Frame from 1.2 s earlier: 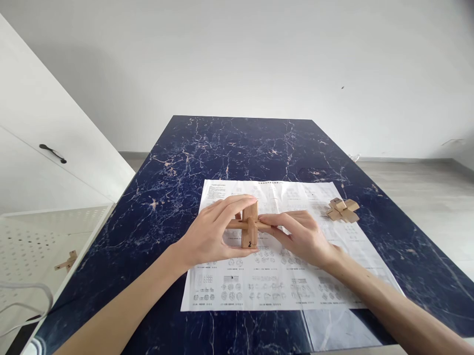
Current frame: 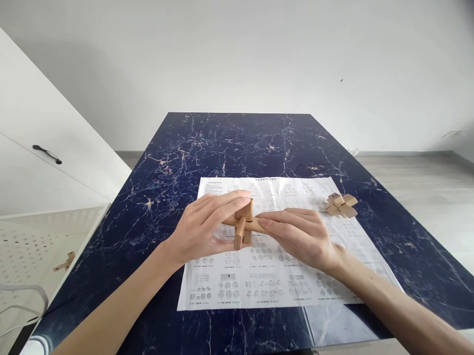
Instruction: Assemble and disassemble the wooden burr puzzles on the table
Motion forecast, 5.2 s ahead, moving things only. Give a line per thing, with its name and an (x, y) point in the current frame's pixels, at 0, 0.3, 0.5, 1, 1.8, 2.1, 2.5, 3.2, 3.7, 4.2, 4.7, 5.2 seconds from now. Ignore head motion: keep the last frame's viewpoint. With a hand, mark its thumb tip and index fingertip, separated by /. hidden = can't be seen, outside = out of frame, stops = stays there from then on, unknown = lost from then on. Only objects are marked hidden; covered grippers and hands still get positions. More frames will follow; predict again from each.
flat wooden slat with cross-shaped slot: (239, 233) (242, 230) (241, 227) (242, 222) (243, 212) (243, 211) (239, 206) (242, 208) (251, 203) (271, 182) (258, 194) (256, 207)
flat notched wooden slat marked 3: (245, 219) (245, 218) (244, 217) (245, 218) (245, 225) (246, 224) (244, 219) (247, 221) (244, 217) (235, 205) (234, 204) (239, 208)
flat slotted wooden slat marked 2: (250, 225) (250, 222) (248, 220) (250, 217) (248, 214) (248, 214) (247, 208) (251, 210) (241, 207) (234, 196) (233, 195) (236, 200)
left hand: (253, 246)/(255, 203) (253, 244)/(254, 200) (253, 246)/(251, 195) (254, 247)/(250, 213) (257, 255)/(249, 198) (258, 254)/(249, 199) (257, 247)/(242, 194) (260, 250)/(247, 195) (256, 242)/(243, 192) (248, 221)/(232, 186) (250, 223)/(230, 184) (253, 228)/(235, 188)
right hand: (269, 226)/(255, 227) (263, 224)/(255, 223) (261, 223)/(256, 223) (262, 220)/(260, 220) (262, 217)/(262, 217) (262, 217)/(262, 215) (253, 228)/(252, 210) (254, 224)/(254, 224) (256, 218)/(256, 216) (267, 201)/(265, 195) (265, 205)/(268, 201) (259, 212)/(263, 210)

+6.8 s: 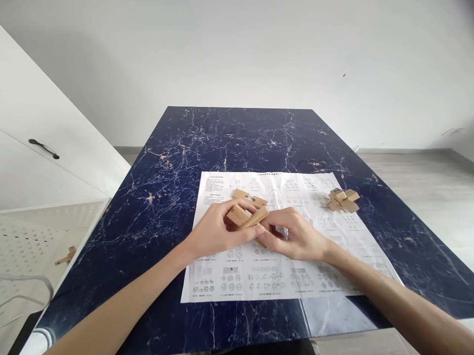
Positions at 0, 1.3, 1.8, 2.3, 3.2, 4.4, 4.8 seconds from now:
flat wooden slat with cross-shaped slot: (250, 198) (250, 198) (250, 198) (250, 198) (250, 198) (250, 212) (249, 221)
flat notched wooden slat marked 3: (241, 217) (242, 213) (249, 213) (255, 211) (263, 190) (250, 200) (253, 215)
flat slotted wooden slat marked 2: (253, 219) (247, 210) (247, 205) (236, 196) (239, 212) (244, 227) (243, 230)
left hand: (265, 231)/(261, 218) (261, 216)/(255, 219) (260, 210)/(254, 214) (247, 198)/(238, 206) (246, 214)/(233, 219) (253, 227)/(247, 222) (260, 238)/(258, 215)
right hand: (255, 234)/(276, 244) (254, 228)/(267, 239) (256, 224)/(259, 231) (258, 217)/(261, 225) (269, 191)/(268, 195) (261, 202)/(252, 199) (262, 203)/(249, 199)

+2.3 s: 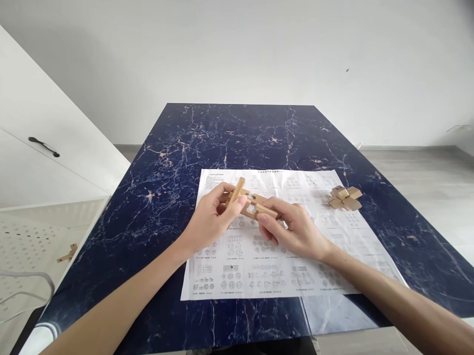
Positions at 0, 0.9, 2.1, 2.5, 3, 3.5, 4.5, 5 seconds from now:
flat wooden slat with cross-shaped slot: (252, 197) (252, 197) (250, 210) (249, 219) (243, 213) (216, 188) (216, 188) (200, 184)
flat notched wooden slat marked 3: (256, 209) (264, 187) (251, 197) (253, 212) (223, 189) (215, 179) (192, 175) (201, 176)
flat slotted wooden slat marked 2: (236, 193) (239, 209) (245, 224) (244, 227) (238, 222) (214, 196) (214, 196) (194, 194)
left hand: (248, 196)/(238, 204) (246, 212)/(233, 216) (253, 225)/(247, 220) (261, 236)/(259, 213) (253, 221)/(258, 207) (225, 189)/(225, 175) (225, 192)/(227, 176) (234, 202)/(237, 189)
right hand: (258, 215)/(262, 223) (270, 189)/(269, 192) (262, 200)/(252, 197) (263, 200)/(250, 197) (262, 198)/(258, 195) (260, 203)/(256, 199) (304, 194)/(297, 187) (335, 201)/(337, 184)

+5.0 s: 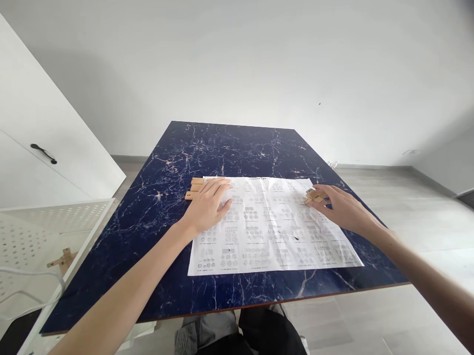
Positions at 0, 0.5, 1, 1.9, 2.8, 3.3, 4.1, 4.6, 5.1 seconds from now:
pale notched wooden block: (316, 198) (259, 202) (242, 195) (248, 196) (244, 193) (241, 193) (243, 194) (240, 198) (245, 193)
pale notched wooden block: (316, 198) (259, 202) (241, 194) (246, 194) (241, 191) (238, 192) (243, 190) stops
pale wooden key block with narrow neck: (316, 198) (259, 202) (243, 195) (249, 195) (244, 193) (241, 194) (242, 198) (238, 204) (246, 194)
left hand: (231, 199)/(233, 190) (249, 205)/(246, 192) (246, 201)/(251, 195) (252, 204)/(254, 198) (248, 204)/(245, 192) (251, 200)/(246, 197) (244, 187)/(235, 209) (246, 186)/(237, 210) (249, 209)/(238, 180)
right hand: (310, 201)/(312, 188) (261, 213)/(257, 190) (243, 212)/(245, 186) (249, 208)/(255, 217) (245, 204)/(248, 211) (247, 204)/(245, 207) (249, 198)/(247, 200) (250, 202)/(248, 206) (252, 193)/(257, 210)

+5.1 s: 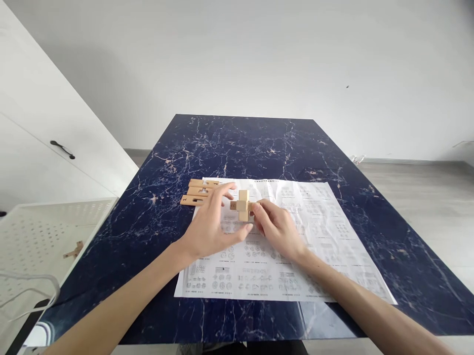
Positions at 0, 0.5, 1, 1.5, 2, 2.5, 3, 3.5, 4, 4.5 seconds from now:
pale notched wooden block: (244, 206) (240, 216) (240, 215) (241, 218) (241, 216) (241, 218) (241, 214) (244, 223) (241, 218) (241, 216)
pale notched wooden block: (241, 205) (236, 214) (236, 214) (237, 211) (235, 208) (234, 211) (233, 207) (236, 217) (234, 212) (229, 214)
pale wooden key block with narrow neck: (245, 207) (242, 215) (243, 215) (245, 213) (246, 212) (252, 215) (251, 212) (255, 222) (251, 216) (250, 217)
left hand: (248, 224)/(237, 187) (252, 232)/(243, 200) (253, 232)/(242, 201) (255, 231)/(244, 206) (253, 232)/(246, 205) (252, 240)/(251, 207) (252, 230)/(249, 209) (257, 255)/(254, 211) (256, 241)/(249, 214) (259, 240)/(248, 210)
right hand: (253, 205)/(259, 224) (248, 210)/(257, 230) (248, 209)/(255, 230) (248, 209)/(258, 229) (249, 208)/(257, 228) (247, 225)/(253, 232) (246, 222)/(254, 232) (254, 228)/(258, 226) (251, 221)/(254, 226) (251, 223)/(249, 224)

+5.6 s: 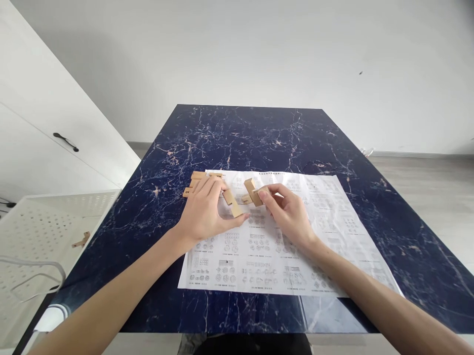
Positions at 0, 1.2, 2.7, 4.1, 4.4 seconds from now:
pale notched wooden block: (231, 202) (214, 204) (196, 197) stops
pale notched wooden block: (253, 192) (256, 190) (237, 218) hidden (241, 219)
pale wooden key block with narrow neck: (250, 198) (252, 197) (246, 216) (259, 194) (258, 195)
left hand: (249, 216)/(230, 196) (230, 205)/(226, 194) (250, 222)/(230, 226) (273, 230)/(262, 228) (251, 220)/(233, 230)
right hand: (260, 192)/(260, 198) (263, 188)/(262, 196) (248, 207)/(254, 217) (263, 185)/(270, 198) (265, 184)/(269, 197)

